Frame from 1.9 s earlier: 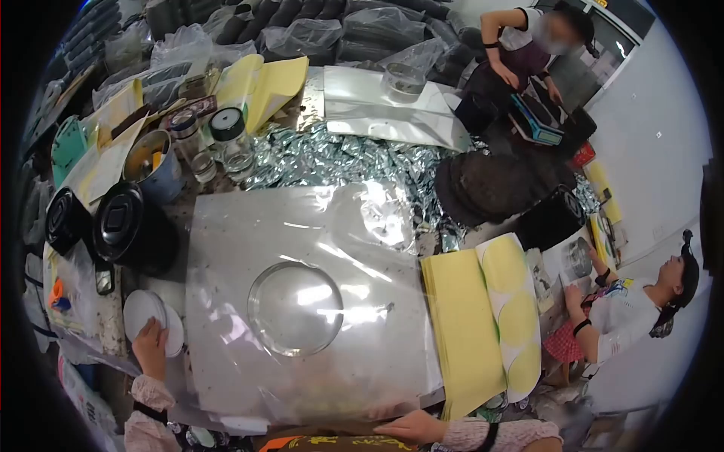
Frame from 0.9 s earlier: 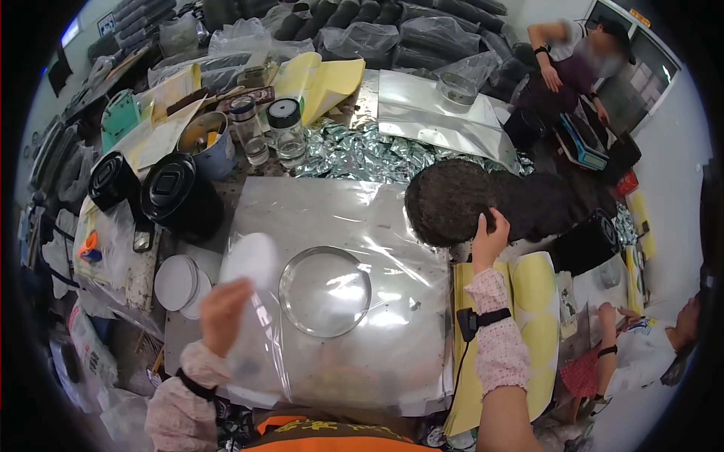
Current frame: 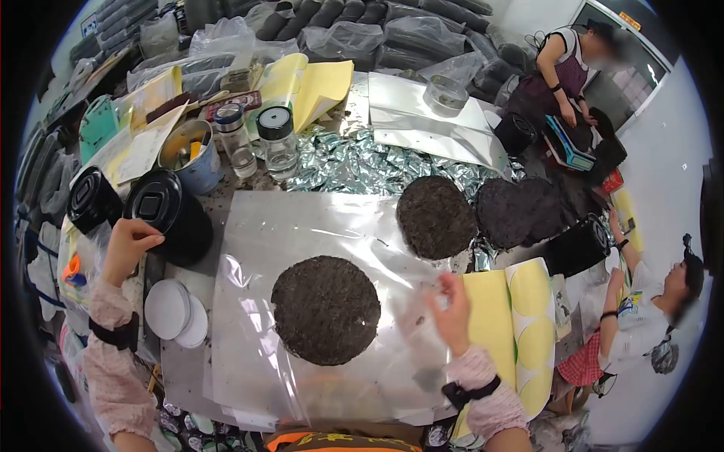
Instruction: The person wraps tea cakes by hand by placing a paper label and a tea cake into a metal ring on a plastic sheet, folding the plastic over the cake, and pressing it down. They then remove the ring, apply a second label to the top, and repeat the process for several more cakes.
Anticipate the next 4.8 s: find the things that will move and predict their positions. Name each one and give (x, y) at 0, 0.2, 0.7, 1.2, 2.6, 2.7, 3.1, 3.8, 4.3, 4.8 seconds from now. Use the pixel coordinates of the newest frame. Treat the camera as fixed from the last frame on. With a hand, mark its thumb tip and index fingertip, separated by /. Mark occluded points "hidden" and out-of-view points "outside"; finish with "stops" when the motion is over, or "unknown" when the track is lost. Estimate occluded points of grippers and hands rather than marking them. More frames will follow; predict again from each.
clear plastic sheet: (330, 303) (330, 303) (330, 303) (330, 303) (330, 303) (330, 303) (330, 311) (320, 305) (318, 308) (316, 314)
dark round tea cake: (436, 216) (436, 217) (450, 235) (425, 247) (332, 317) (331, 316) (336, 342) (346, 326) (353, 309) (342, 307)
round black plastic tray: (152, 205) (153, 202) (327, 308) (330, 309) hidden hidden hidden hidden hidden hidden
left hand: (158, 240)/(155, 239) (152, 233)/(151, 233) (317, 358)/(318, 347) (353, 338)/(361, 304) (305, 324)/(312, 292) (232, 313)/(203, 287) (263, 344)/(248, 318) (316, 343)/(288, 306) (319, 300)/(310, 280) (340, 333)/(335, 292)
right hand: (425, 295)/(441, 275) (458, 240)/(467, 240) (468, 260)/(476, 247) (456, 263)/(458, 248) (309, 341)/(308, 290) (308, 340)/(308, 288) (298, 408)/(291, 398) (341, 325)/(337, 299) (328, 311)/(320, 295) (337, 310)/(337, 306)

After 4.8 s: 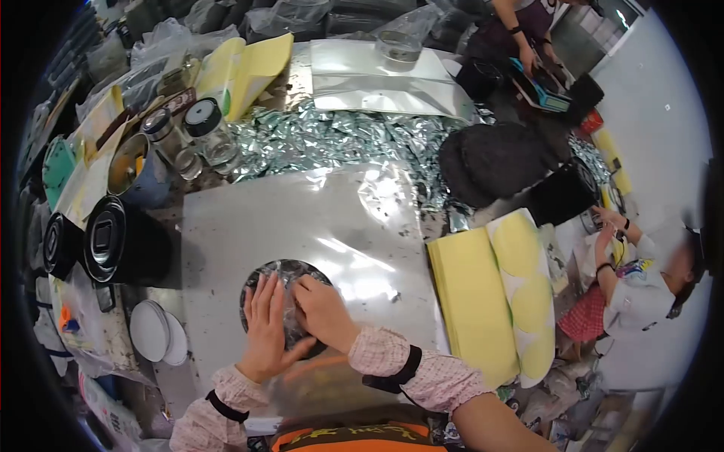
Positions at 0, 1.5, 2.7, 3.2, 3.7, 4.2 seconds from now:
dark round tea cake: (287, 308) (294, 334) (318, 333) (286, 319) (279, 313) (285, 334)
round green sticker label: hidden hidden (580, 356) (285, 315) (287, 306) (289, 315)
sheet of round stickers: (525, 294) (520, 274) (527, 290) stops
left hand: (303, 330)/(287, 287) (313, 330)/(292, 287) (310, 330)/(293, 286) (310, 335)/(303, 304) (275, 322)/(267, 290) (326, 336)/(297, 287)
right hand: (298, 303)/(297, 300) (543, 275)/(553, 277) (588, 369)/(592, 369) (305, 365)/(301, 305) (273, 338)/(258, 298) (291, 276)/(289, 259)

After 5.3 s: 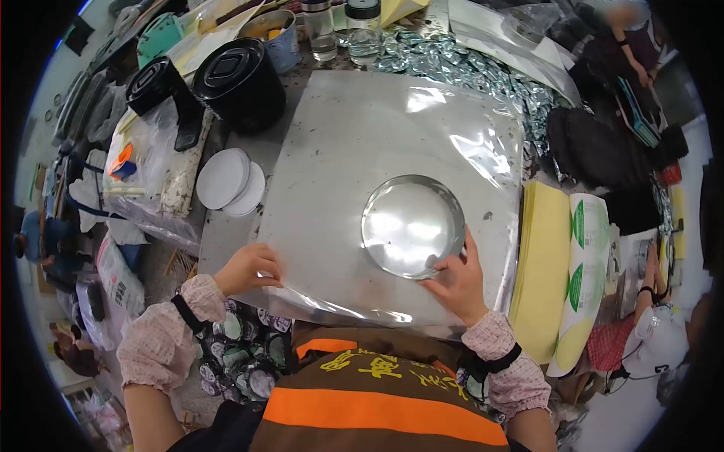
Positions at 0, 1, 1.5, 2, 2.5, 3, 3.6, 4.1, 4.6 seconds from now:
metal ring: (413, 226) (404, 181) (404, 181) (404, 181) hidden hidden hidden hidden hidden
clear plastic sheet: (379, 209) (399, 186) stops
round white paper label: (223, 179) (229, 170) (226, 168) (338, 135) hidden hidden hidden hidden hidden
dark round tea cake: hidden (603, 137) (596, 138) (534, 115) (410, 179) stops
dark round tea cake: hidden hidden hidden hidden (520, 113) (520, 113) (541, 125) (536, 157) (514, 153)
round black plastic tray: (228, 68) (228, 68) (228, 68) (228, 68) (228, 68) (233, 60) (230, 62) (225, 59) (424, 171)
left hand: (279, 287)/(278, 278) (235, 194)/(234, 188) (230, 190)/(221, 165) (317, 176)/(320, 168) (270, 136)/(269, 128) (238, 80)/(232, 80) (244, 84)/(237, 86) (231, 83)/(232, 70) (414, 220)/(432, 192)
right hand: (421, 282)/(439, 262) (508, 303)/(511, 302) (610, 164)/(611, 168) (569, 133)/(572, 130) (456, 165)/(460, 161) (508, 150)/(512, 150) (557, 156)/(560, 152) (555, 192)/(554, 184) (534, 178)/(519, 163)

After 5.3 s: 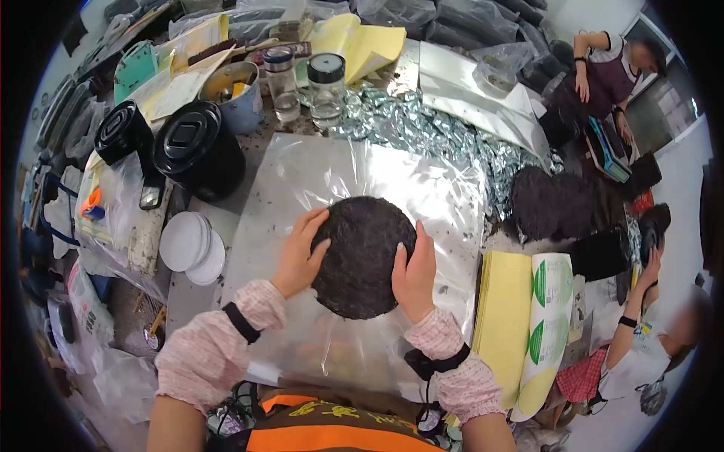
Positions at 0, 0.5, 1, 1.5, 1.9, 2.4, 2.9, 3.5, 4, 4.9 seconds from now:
clear plastic sheet: (358, 258) (358, 258) (358, 258) (358, 258) (358, 250) (384, 245) (362, 266) (352, 270) (351, 273) (348, 262)
dark round tea cake: (364, 257) (358, 258) (353, 258) (360, 260) (343, 277) (358, 267) (364, 266) (364, 260) (363, 262) (361, 266)
left hand: (325, 240)/(326, 212) (356, 284)/(385, 246) (369, 310)/(374, 278) (310, 361)/(300, 328) (367, 330)/(346, 276) (362, 294)/(348, 261) (364, 279)/(363, 250) (375, 292)/(378, 250) (377, 294)/(379, 255) (374, 293)/(377, 247)
right hand: (397, 248)/(419, 223) (339, 290)/(343, 247) (346, 280)/(349, 236) (345, 287)/(348, 236) (436, 281)/(468, 259) (391, 297)/(431, 260) (398, 266)/(402, 246) (398, 255)/(399, 251) (495, 166)/(501, 163) (365, 273)/(375, 260)

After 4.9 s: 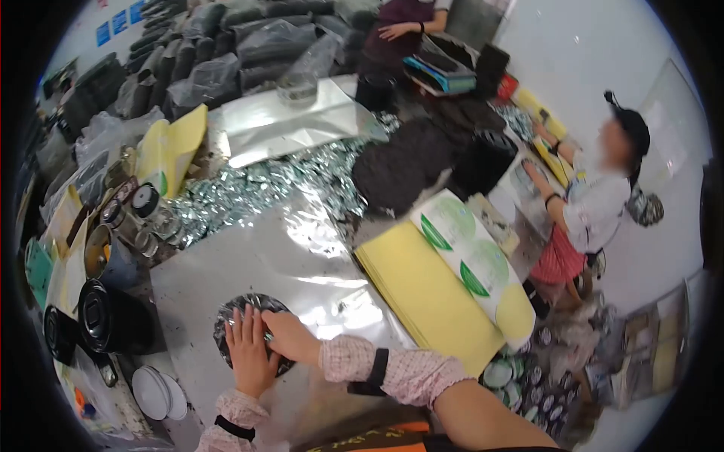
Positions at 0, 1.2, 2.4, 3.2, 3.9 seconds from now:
left hand: (280, 348)/(253, 314) (281, 346)/(254, 313) (274, 341)/(251, 314) (215, 353)/(204, 338) (253, 451)/(246, 448)
right hand: (265, 337)/(264, 323) (465, 251)/(469, 233) (237, 300)/(239, 286) (317, 335)/(306, 323) (348, 394)/(341, 376)

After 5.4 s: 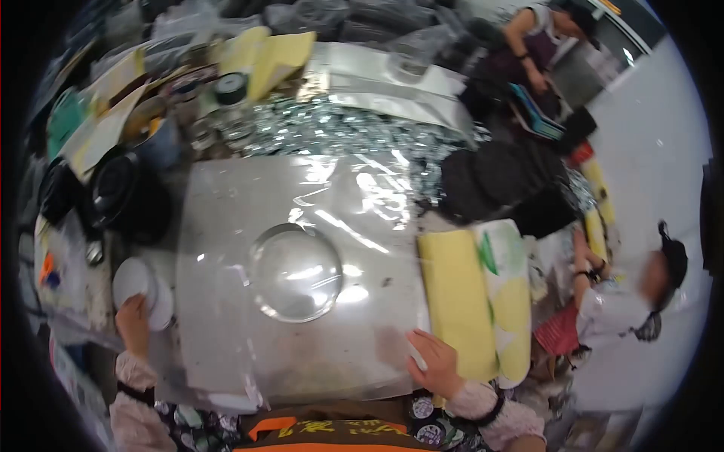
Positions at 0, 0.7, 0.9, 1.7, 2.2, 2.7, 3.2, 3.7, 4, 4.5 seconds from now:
round white paper label: (134, 285) (130, 279) (130, 280) (303, 274) hidden hidden hidden hidden hidden hidden
dark round tea cake: (500, 172) (500, 169) (496, 170) (406, 178) (295, 267) (295, 267) (295, 267) hidden hidden hidden
dark round tea cake: hidden hidden hidden hidden (498, 160) (495, 165) (499, 161) (358, 206) (285, 274) (288, 261)
round black plastic tray: (113, 188) (113, 188) (113, 188) (113, 188) (114, 180) (110, 171) (304, 265) (298, 273) hidden hidden
left hand: (141, 302)/(140, 298) (137, 299)/(136, 301) (138, 299)/(136, 301) (293, 309)/(288, 300) (118, 220)/(112, 219) (111, 218)/(110, 208) (316, 305)/(324, 267) (296, 260)/(304, 240) (259, 264)/(256, 235) (294, 299)/(315, 245)
right hand: (409, 359)/(407, 343) (517, 200)/(517, 200) (512, 199)/(509, 198) (444, 212)/(445, 207) (410, 245)/(415, 229) (496, 188)/(497, 194) (501, 189)/(506, 185) (391, 258)/(392, 238) (305, 310)/(296, 265) (280, 302)/(274, 255)

